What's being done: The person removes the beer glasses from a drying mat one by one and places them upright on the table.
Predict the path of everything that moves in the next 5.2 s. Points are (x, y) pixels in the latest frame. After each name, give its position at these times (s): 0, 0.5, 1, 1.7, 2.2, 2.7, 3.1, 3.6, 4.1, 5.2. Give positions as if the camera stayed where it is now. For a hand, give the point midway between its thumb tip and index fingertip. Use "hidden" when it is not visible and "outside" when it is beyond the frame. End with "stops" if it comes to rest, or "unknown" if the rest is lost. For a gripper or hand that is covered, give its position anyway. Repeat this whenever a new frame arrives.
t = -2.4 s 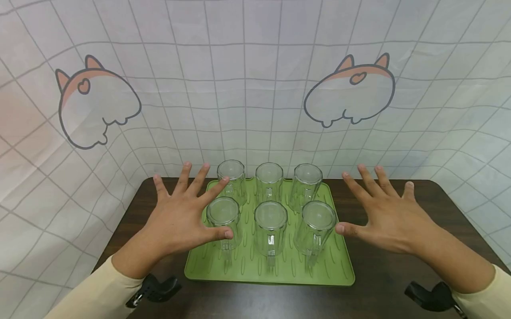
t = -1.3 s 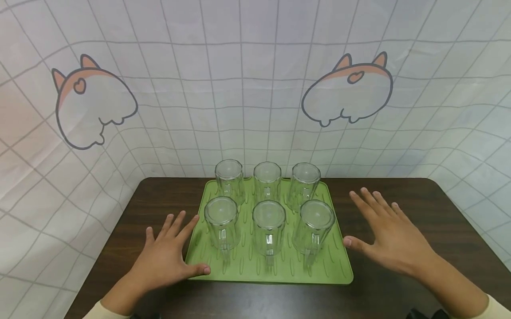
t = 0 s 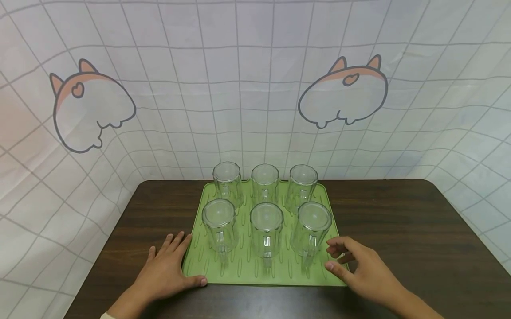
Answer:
clear glass beer mug: (311, 229) (311, 229) (311, 229) (312, 228) (323, 226) (329, 224) (327, 221) (328, 218) (327, 215) (326, 214)
right hand: (322, 249) (311, 255) (306, 257) (308, 254) (320, 251) (327, 248) (329, 248) (331, 244) stops

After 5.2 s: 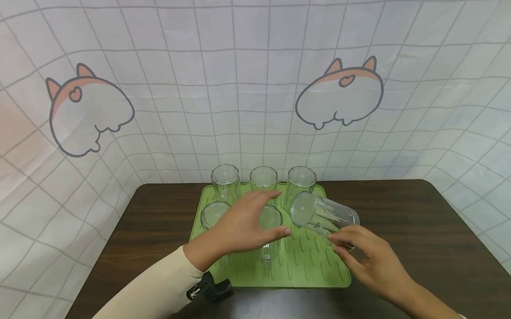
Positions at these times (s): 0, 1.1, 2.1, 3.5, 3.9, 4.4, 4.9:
clear glass beer mug: (324, 215) (321, 217) (322, 207) (323, 203) (322, 204) (317, 202) (317, 204)
left hand: (284, 208) (302, 206) (294, 206) (294, 213) (296, 215) stops
right hand: (327, 242) (324, 246) (344, 229) (336, 228) (328, 231) (321, 237) (323, 243)

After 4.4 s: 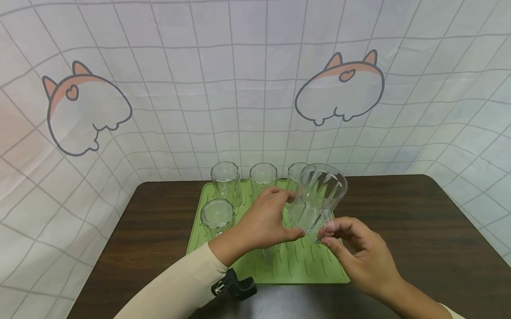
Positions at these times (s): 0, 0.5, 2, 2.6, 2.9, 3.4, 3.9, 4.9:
clear glass beer mug: (318, 198) (317, 201) (357, 192) (359, 190) (363, 189) (368, 187) (378, 184) (402, 182)
left hand: (297, 212) (299, 213) (212, 207) (198, 232) (202, 245) (201, 252) (199, 255) (197, 258)
right hand: (321, 234) (323, 240) (367, 225) (371, 220) (372, 216) (378, 210) (388, 206) (411, 200)

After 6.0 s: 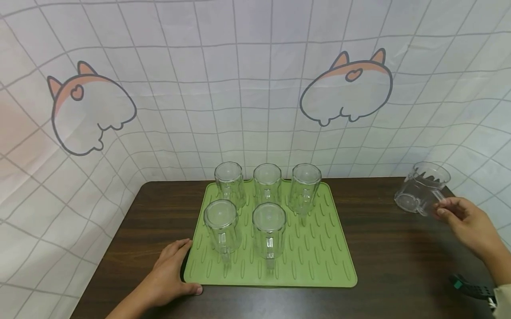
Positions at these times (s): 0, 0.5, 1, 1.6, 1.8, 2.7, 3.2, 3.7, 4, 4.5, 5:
clear glass beer mug: (269, 230) (269, 230) (269, 230) (269, 230) (269, 230) (269, 230) (269, 230) (269, 230) (269, 230) (269, 230) (279, 228)
right hand: (429, 206) (432, 205) (428, 198) (366, 210) (345, 216) (298, 240) (282, 249) (270, 257) (267, 258) (268, 259) (278, 257)

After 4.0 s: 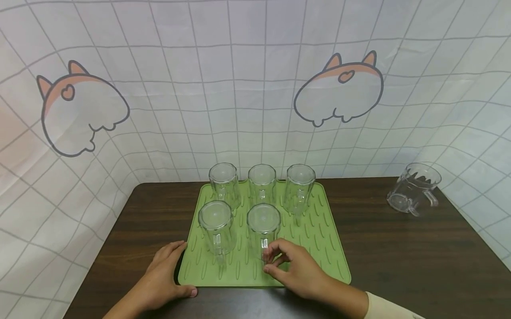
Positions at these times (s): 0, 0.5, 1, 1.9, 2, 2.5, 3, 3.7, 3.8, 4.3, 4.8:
clear glass beer mug: (263, 230) (264, 231) (274, 229) (294, 225) stops
right hand: (262, 259) (263, 259) (273, 257) (295, 252) (296, 252) (296, 250) stops

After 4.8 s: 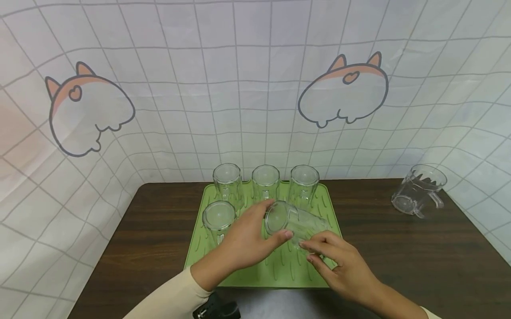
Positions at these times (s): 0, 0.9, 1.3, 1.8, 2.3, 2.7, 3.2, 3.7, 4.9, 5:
clear glass beer mug: (297, 224) (301, 218) (306, 214) (308, 217) (307, 222) (304, 224) (302, 226) (300, 226) (337, 207) (341, 205)
left hand: (280, 211) (277, 217) (278, 222) (281, 226) (284, 235) (287, 237) (288, 238) (288, 238) (269, 239) (263, 238)
right hand: (301, 247) (320, 234) (326, 232) (326, 239) (321, 242) (313, 246) (306, 256) (304, 259) (346, 237) (349, 234)

